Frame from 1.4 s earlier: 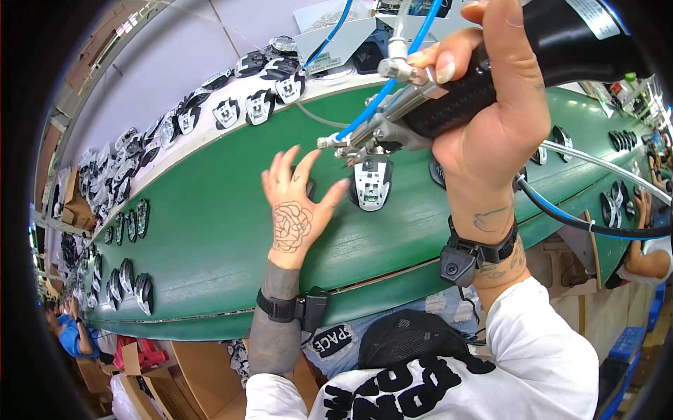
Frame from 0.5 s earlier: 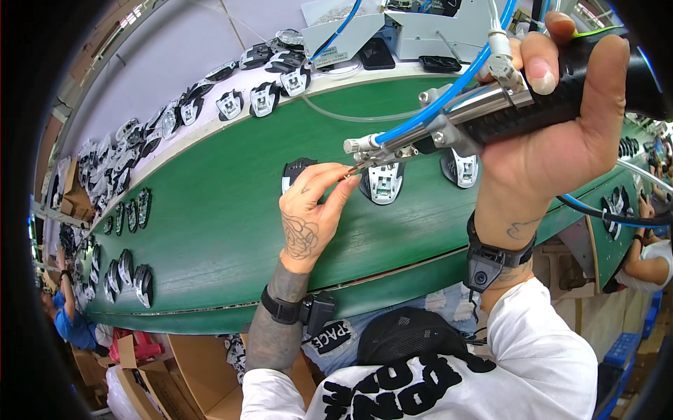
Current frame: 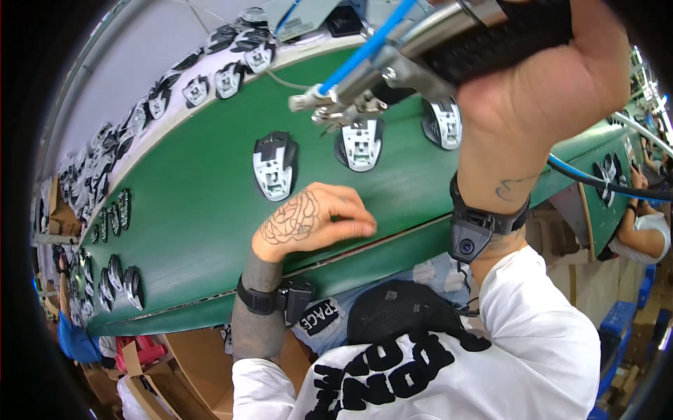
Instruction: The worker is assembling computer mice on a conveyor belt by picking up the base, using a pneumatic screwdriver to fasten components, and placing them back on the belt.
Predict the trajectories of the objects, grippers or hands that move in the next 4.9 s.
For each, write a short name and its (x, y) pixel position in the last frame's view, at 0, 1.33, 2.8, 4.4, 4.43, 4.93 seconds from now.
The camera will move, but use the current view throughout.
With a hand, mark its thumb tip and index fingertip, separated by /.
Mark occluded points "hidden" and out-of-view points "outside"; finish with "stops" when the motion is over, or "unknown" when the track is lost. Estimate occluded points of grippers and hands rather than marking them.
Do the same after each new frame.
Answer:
black pneumatic screwdriver: (484, 42) (412, 77) hidden (438, 31) (439, 29) (416, 21)
black and white mouse: (274, 166) (265, 151) (291, 163) (258, 152) (256, 152) (250, 151)
left hand: (367, 229)/(367, 220) (248, 130)/(261, 119) (262, 135)/(287, 120) (234, 147)/(251, 124) stops

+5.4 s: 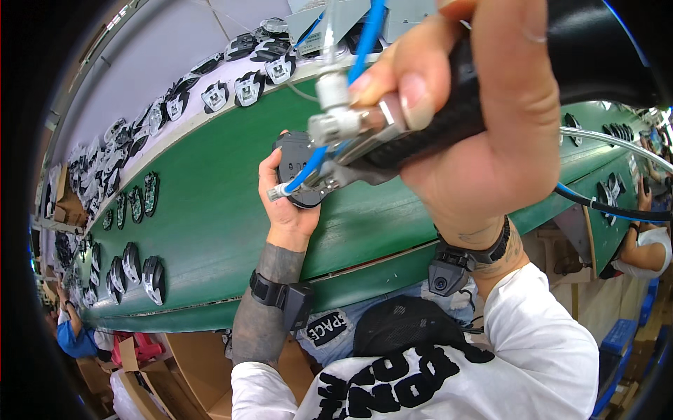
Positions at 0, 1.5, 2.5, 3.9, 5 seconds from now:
black pneumatic screwdriver: (463, 100) (483, 41) (464, 35) (489, 40) (533, 49)
black and white mouse: (301, 169) (353, 166) stops
black mouse base: (150, 194) (153, 195) (167, 194) (203, 176) (260, 155)
black and white mouse shell: hidden (153, 188) (166, 191) (202, 171) hidden
left hand: (273, 154)/(288, 132) (159, 186)/(141, 178) (138, 212)/(122, 213) (216, 182)/(198, 157) (230, 146)/(262, 119)
right hand: (485, 24)/(390, 22) outside/(405, 17) (372, 40)/(367, 36) outside/(411, 15) outside/(464, 21)

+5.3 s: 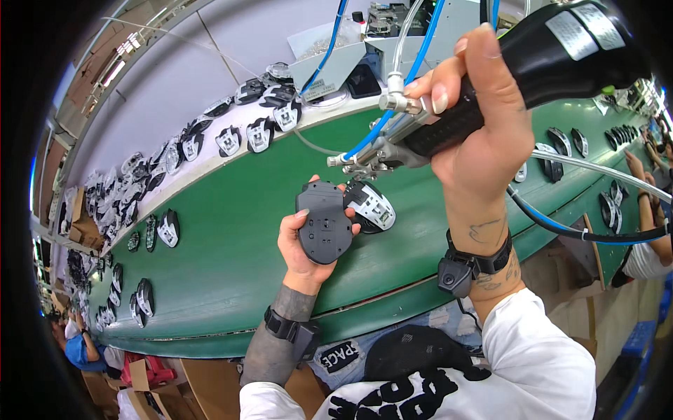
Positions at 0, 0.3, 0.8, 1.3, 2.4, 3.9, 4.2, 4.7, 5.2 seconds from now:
black pneumatic screwdriver: (478, 100) (481, 116) (473, 121) (471, 110) (439, 146) (439, 163) (418, 162) (405, 142) (445, 109)
black mouse base: (323, 222) (339, 230) (339, 236) (321, 223) (293, 217) (309, 222) (307, 221) (378, 212) (378, 212)
black mouse base: (168, 229) (168, 229) (168, 229) (168, 229) (168, 229) (168, 229) (168, 229) (168, 229) (166, 284)
black and white mouse shell: (168, 228) (168, 228) (168, 228) (168, 228) (168, 228) (168, 228) (168, 228) (168, 228) (163, 275)
left hand: (298, 210)/(316, 177) (317, 214)/(333, 184) (316, 219)/(350, 200) (296, 210)/(311, 181) (269, 210)/(275, 182) (288, 210)/(293, 183) (290, 215)/(291, 188) (222, 193)/(196, 186) (257, 204)/(245, 180)
right hand: (493, 42)/(454, 52) (523, 65)/(466, 63) (531, 67)/(459, 61) (500, 63)/(452, 60) (469, 81)/(394, 91) (471, 118)/(396, 128) (422, 122)/(366, 137) (361, 127)/(359, 123) (421, 82)/(401, 79)

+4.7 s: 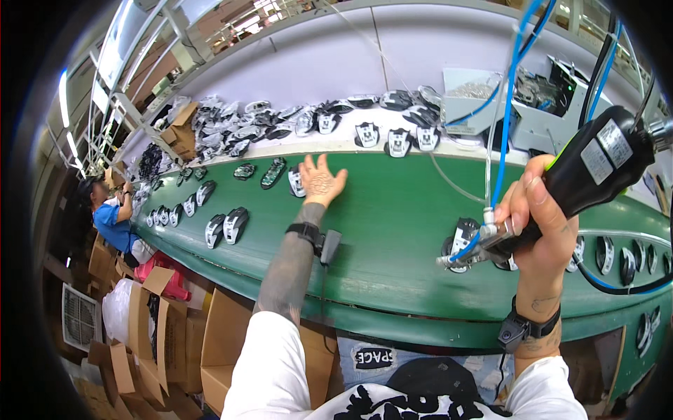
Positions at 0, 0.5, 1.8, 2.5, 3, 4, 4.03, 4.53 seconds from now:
black pneumatic screwdriver: (552, 199) (572, 190) (581, 201) (580, 199) (586, 204) (578, 217) (578, 215) (554, 216)
black mouse base: (299, 183) (367, 201) (456, 236) (457, 235) (436, 223) (425, 221) stops
black and white mouse shell: (298, 182) (370, 194) hidden hidden hidden hidden hidden hidden
left hand: (348, 173)/(326, 155) (384, 196)/(378, 172) (435, 224)/(442, 203) (430, 228)/(447, 207) (418, 210)/(423, 195) (415, 207)/(419, 195) (418, 208)/(422, 196) (416, 221)/(427, 207)
right hand: (537, 181)/(531, 177) (567, 169)/(554, 160) (605, 176)/(583, 161) (582, 156)/(580, 158) (608, 173)/(588, 160) (608, 199)/(581, 179) (614, 205)/(588, 186) (533, 206)/(525, 190)

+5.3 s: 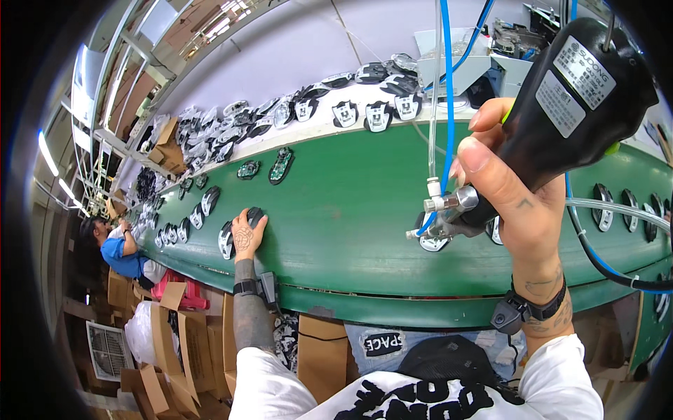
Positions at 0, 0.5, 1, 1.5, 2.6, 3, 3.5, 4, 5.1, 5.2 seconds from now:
black pneumatic screwdriver: (520, 163) (540, 163) (556, 158) (604, 173) (585, 162) (584, 164) (561, 176) (576, 172) (583, 166) (584, 166)
black mouse base: (281, 166) (283, 159) (345, 184) (459, 221) (440, 215) (437, 214) (408, 199) (400, 191) stops
black and white mouse shell: (252, 222) (287, 156) hidden hidden hidden hidden hidden (400, 188) stops
left hand: (265, 219)/(246, 208) (302, 160)/(283, 149) (337, 160)/(345, 155) (424, 194)/(450, 185) (414, 198)/(429, 173) (412, 192)/(437, 186) (385, 182)/(399, 162) (410, 200)/(399, 168) (440, 217)/(431, 207) (441, 219)/(432, 206)
right hand: (474, 151)/(479, 119) (481, 161)/(496, 127) (566, 115)/(531, 99) (620, 131)/(592, 96) (600, 114)/(576, 117) (613, 130)/(582, 109) (571, 132)/(543, 116) (603, 130)/(563, 100) stops

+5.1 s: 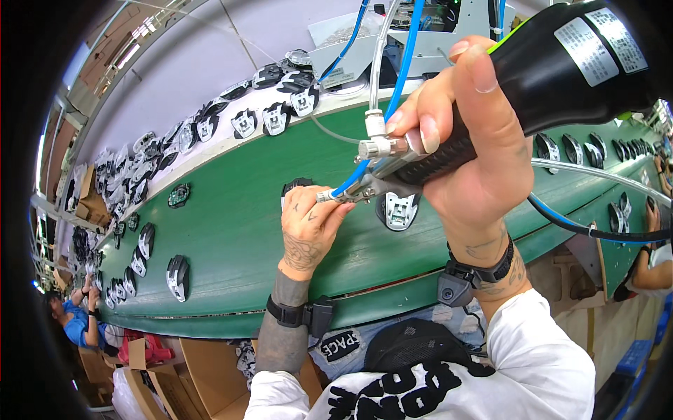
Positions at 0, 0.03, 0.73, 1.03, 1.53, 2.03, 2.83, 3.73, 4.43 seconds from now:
black pneumatic screwdriver: (484, 115) (485, 115) (479, 122) (458, 128) (428, 142) (456, 150) (454, 142) (452, 104) (447, 107)
black mouse base: (298, 192) (298, 192) (309, 194) (306, 197) (305, 199) (320, 202) (310, 205) (327, 208) (327, 208)
black and white mouse shell: (178, 277) (178, 277) (178, 277) (178, 277) (178, 277) (178, 277) (178, 277) (189, 269) (189, 187)
left hand: (349, 208)/(336, 200) (350, 209)/(336, 199) (288, 175)/(307, 165) (279, 181)/(300, 164) (280, 188)/(299, 170) (297, 187)/(315, 176) (315, 180)/(313, 169) (216, 261)/(190, 243) (198, 200)/(207, 170)
right hand: (492, 66)/(444, 49) (496, 65)/(449, 48) (498, 60)/(446, 68) (451, 76)/(413, 66) (390, 105)/(385, 78) (483, 97)/(419, 71) (458, 85)/(421, 67) (410, 76)/(412, 34) (410, 81)/(411, 45)

